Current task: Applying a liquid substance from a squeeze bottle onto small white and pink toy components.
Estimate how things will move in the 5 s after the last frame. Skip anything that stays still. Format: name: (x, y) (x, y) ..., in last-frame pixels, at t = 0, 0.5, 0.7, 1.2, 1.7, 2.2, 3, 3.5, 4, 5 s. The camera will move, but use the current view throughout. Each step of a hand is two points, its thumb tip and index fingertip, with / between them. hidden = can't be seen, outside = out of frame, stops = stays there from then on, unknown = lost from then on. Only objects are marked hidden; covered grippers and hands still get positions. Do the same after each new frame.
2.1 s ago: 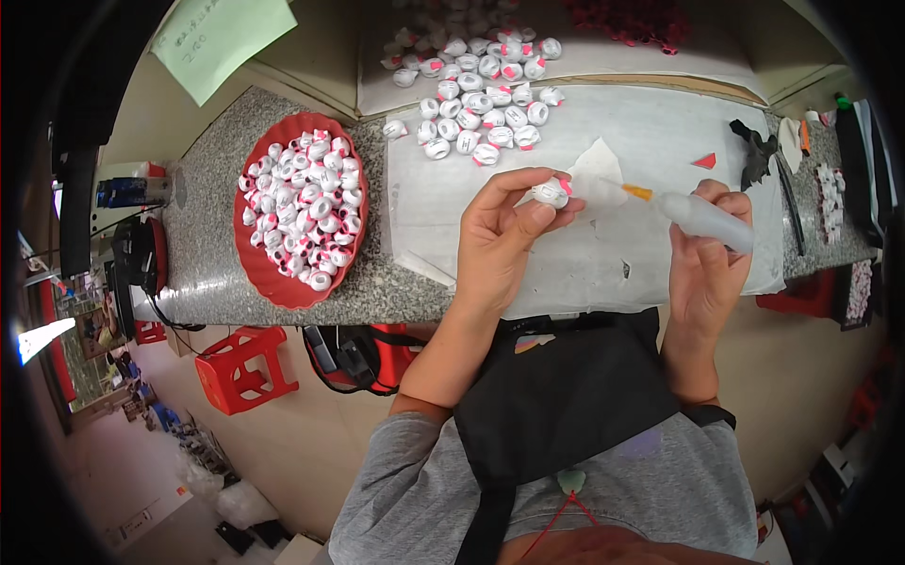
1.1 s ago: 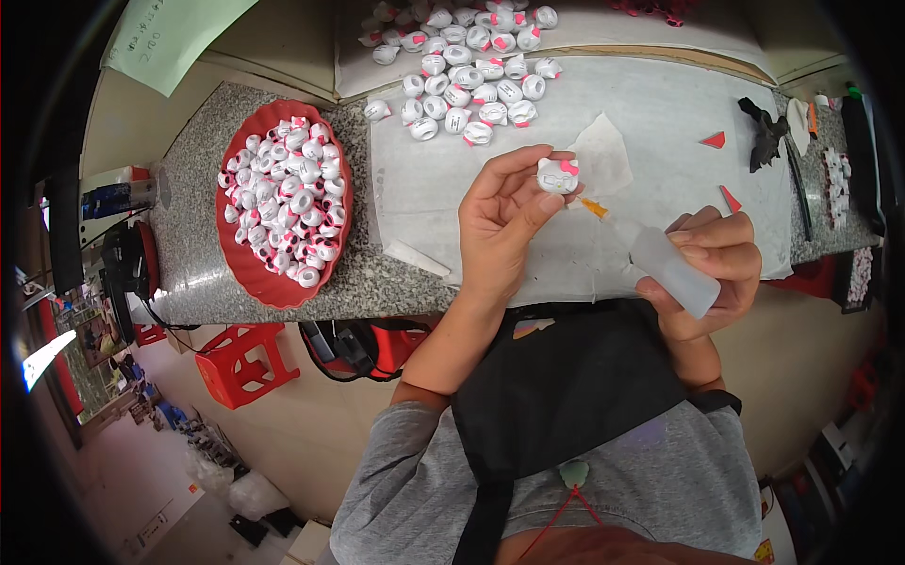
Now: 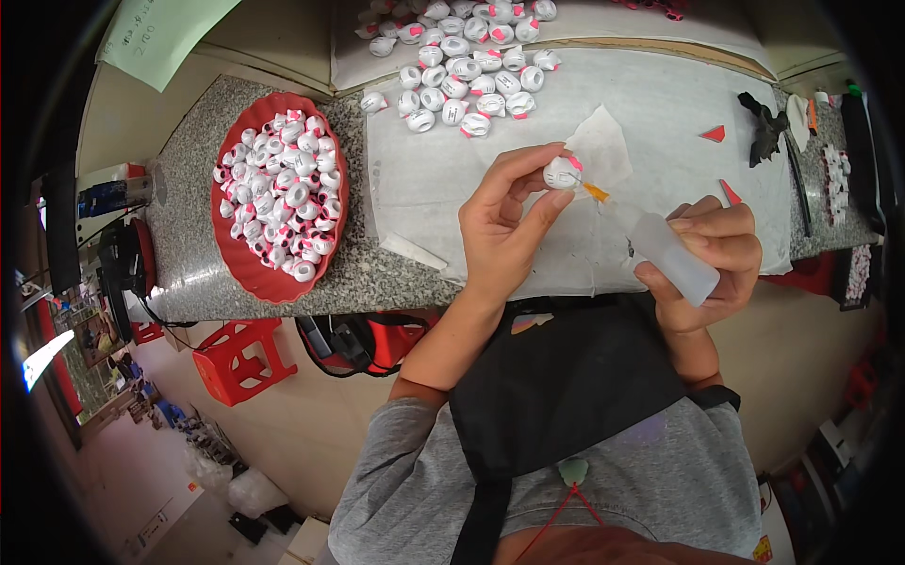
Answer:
translucent squeeze bottle with orange needle tip: (669, 256) (667, 255) (663, 257) (687, 243) (664, 244) (697, 233) (644, 3) (654, 154) (656, 193) (651, 218)
white toy head with pink bow: (563, 172) (565, 173) (567, 173) (561, 170) (564, 171) (562, 167) (555, 166) (567, 173) (567, 176) (589, 213)
tiny pink toy sunglasses: hidden hidden hidden hidden hidden hidden hidden (591, 160) (578, 197) (590, 226)
left hand: (567, 196)/(551, 146) (569, 197)/(557, 148) (569, 198)/(561, 150) (563, 192)/(551, 141) (568, 197)/(556, 148) (563, 191)/(550, 140) (558, 190)/(541, 145) (568, 200)/(559, 154) (563, 196)/(553, 158) (577, 229)/(581, 199)

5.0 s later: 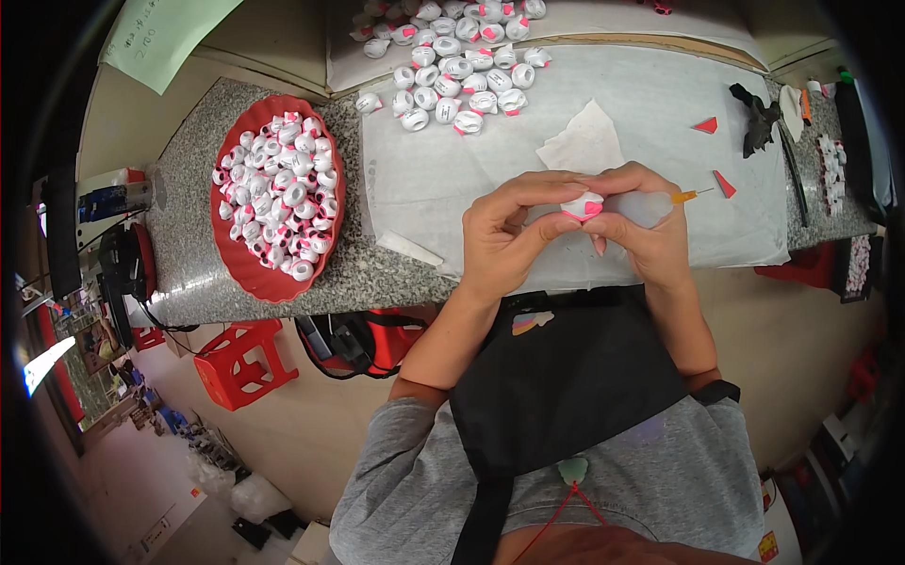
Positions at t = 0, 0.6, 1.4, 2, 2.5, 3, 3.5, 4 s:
translucent squeeze bottle with orange needle tip: (643, 208) (642, 200) (635, 208) (638, 205) (633, 203) (619, 213) (619, 194) (700, 183)
white toy head with pink bow: (581, 205) (583, 197) (574, 203) (580, 199) (580, 207) (562, 213) hidden hidden
white toy head with pink bow: (368, 103) (368, 103) (368, 103) (368, 103) (368, 103) (368, 103) (433, 123) (525, 160)
left hand: (571, 220)/(573, 190) (572, 218)/(577, 183) (569, 220)/(564, 186) (567, 213)/(566, 180) (575, 233)/(570, 196) (552, 232)/(549, 202) (371, 110)/(367, 83) (503, 154)/(520, 131)
right hand: (589, 219)/(586, 185) (589, 211)/(586, 175) (583, 214)/(576, 178) (589, 211)/(587, 179) (592, 219)/(582, 183) (573, 228)/(565, 185) (606, 211)/(614, 160) (694, 206)/(701, 160)

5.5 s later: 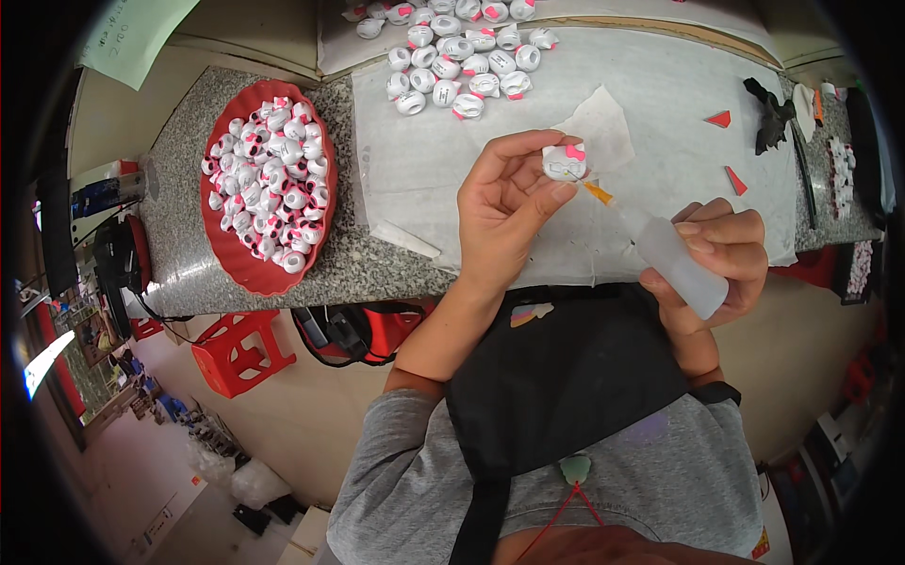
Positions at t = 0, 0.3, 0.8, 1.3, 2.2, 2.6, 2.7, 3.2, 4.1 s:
translucent squeeze bottle with orange needle tip: (677, 263) (680, 266) (680, 261) (678, 263) (664, 192) (694, 199) (693, 200) (716, 269) (664, 224)
white toy head with pink bow: (564, 161) (559, 160) (564, 161) (564, 162) (546, 151) stops
orange lighter: (817, 105) (817, 105) (817, 105) (817, 105) (817, 105) (818, 94) (815, 92) (788, 268) (688, 218)
left hand: (570, 186)/(550, 134) (567, 184)/(548, 132) (570, 190)/(553, 136) (571, 189)/(551, 136) (677, 210)/(674, 154) (710, 222)/(708, 181) (711, 224)/(707, 183) (725, 289)/(728, 258) (671, 244)/(659, 213)
right hand: (624, 278)/(698, 247) (638, 276)/(698, 249) (638, 269)/(701, 246) (633, 271)/(698, 251) (686, 211)/(693, 182) (823, 94)/(827, 98) (819, 90)/(825, 94) (798, 271)/(799, 242) (704, 215)/(684, 218)

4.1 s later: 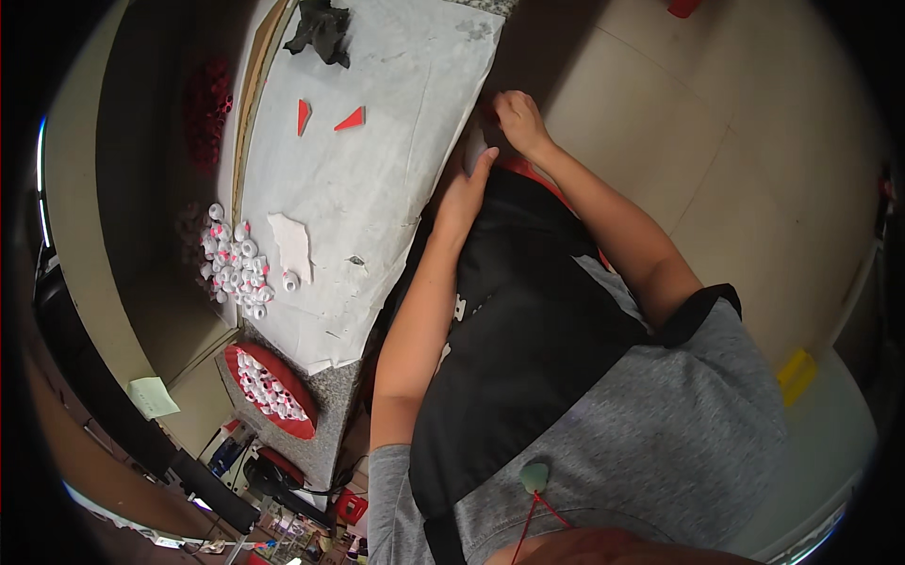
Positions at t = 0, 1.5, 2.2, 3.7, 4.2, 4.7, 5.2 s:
translucent squeeze bottle with orange needle tip: (475, 147) (479, 150) (502, 179) (316, 227) (282, 249) (296, 210) (257, 231)
white toy head with pink bow: (290, 281) (290, 281) (290, 281) (290, 281) (290, 281) (279, 281) (271, 290)
orange lighter: (493, 110) (564, 82) outside outside stops
black rag: (321, 30) (321, 30) (321, 30) (302, 29) (294, 39) stops
left hand: (494, 153)/(468, 144) (501, 153)/(476, 140) (519, 190)/(501, 155) (303, 219)/(324, 197) (266, 266)/(243, 260) (292, 286)/(278, 282) (281, 296)/(266, 284)
right hand: (492, 93)/(499, 111) (579, 64)/(552, 76) outside (295, 28)/(294, 11) (309, 257)/(284, 211) (297, 217)/(288, 192) (255, 247)/(249, 205)

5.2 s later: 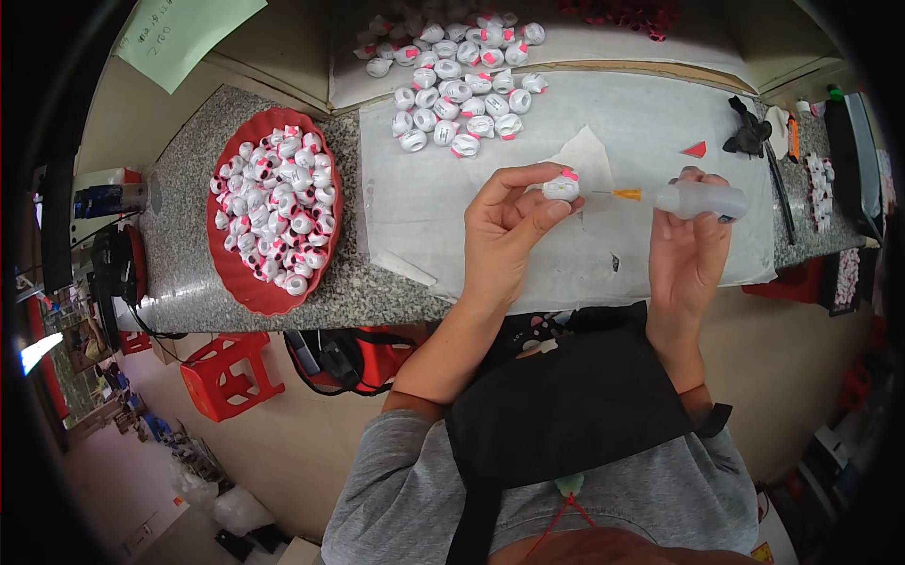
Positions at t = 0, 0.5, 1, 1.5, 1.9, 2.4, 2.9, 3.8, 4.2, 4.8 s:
translucent squeeze bottle with orange needle tip: (696, 199) (677, 266) (669, 265) (670, 267) (670, 268) (670, 267) (669, 267) (665, 269) (684, 266) (610, 15)
left hand: (563, 206)/(553, 172) (566, 215)/(549, 165) (566, 217)/(550, 164) (566, 216)/(550, 164) (571, 218)/(557, 168) (567, 215)/(550, 165) (571, 221)/(556, 169) (573, 222)/(570, 181) (573, 218)/(564, 174) (558, 208)/(542, 164)
right hand: (705, 217)/(707, 178) (641, 283)/(695, 247) (629, 281)/(689, 248) unknown

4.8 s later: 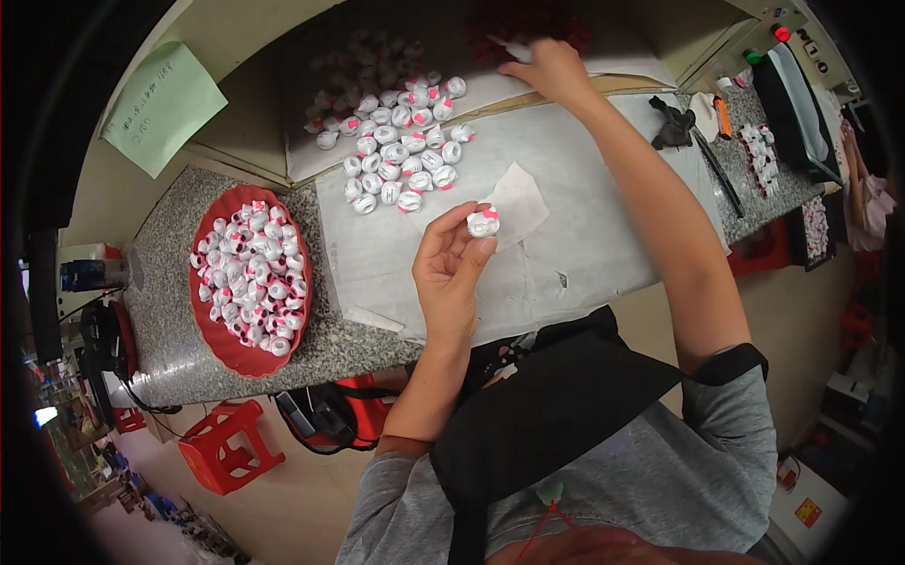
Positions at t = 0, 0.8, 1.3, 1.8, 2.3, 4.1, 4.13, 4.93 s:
translucent squeeze bottle with orange needle tip: (519, 52) (597, 207) (571, 218) (556, 241) (568, 239) (565, 242) (558, 246) (570, 224)
white toy head with pink bow: (484, 222) (491, 222) (502, 229) (506, 238) (519, 245) (517, 247) (495, 254) hidden
white toy head with pink bow: (409, 201) (409, 201) (409, 201) (409, 201) (409, 201) (409, 201) (409, 201) (443, 226)
tiny pink toy sunglasses: hidden (539, 222) (507, 237) (509, 249) hidden hidden hidden hidden
tiny pink toy sunglasses: hidden (539, 222) (507, 237) (509, 249) hidden hidden hidden hidden
left hand: (492, 242)/(472, 206) (500, 242)/(483, 208) (502, 246)/(497, 217) (505, 257)/(496, 223) (512, 263)/(510, 233) (506, 269)/(501, 243) (494, 272)/(488, 247) (452, 237)/(439, 204)
right hand: (512, 68)/(527, 58) (553, 215)/(557, 214) (529, 230)/(532, 225) (519, 260)/(514, 214) (526, 261)/(522, 229) (532, 256)/(519, 222) (525, 256)/(513, 219) (575, 232)/(564, 201)

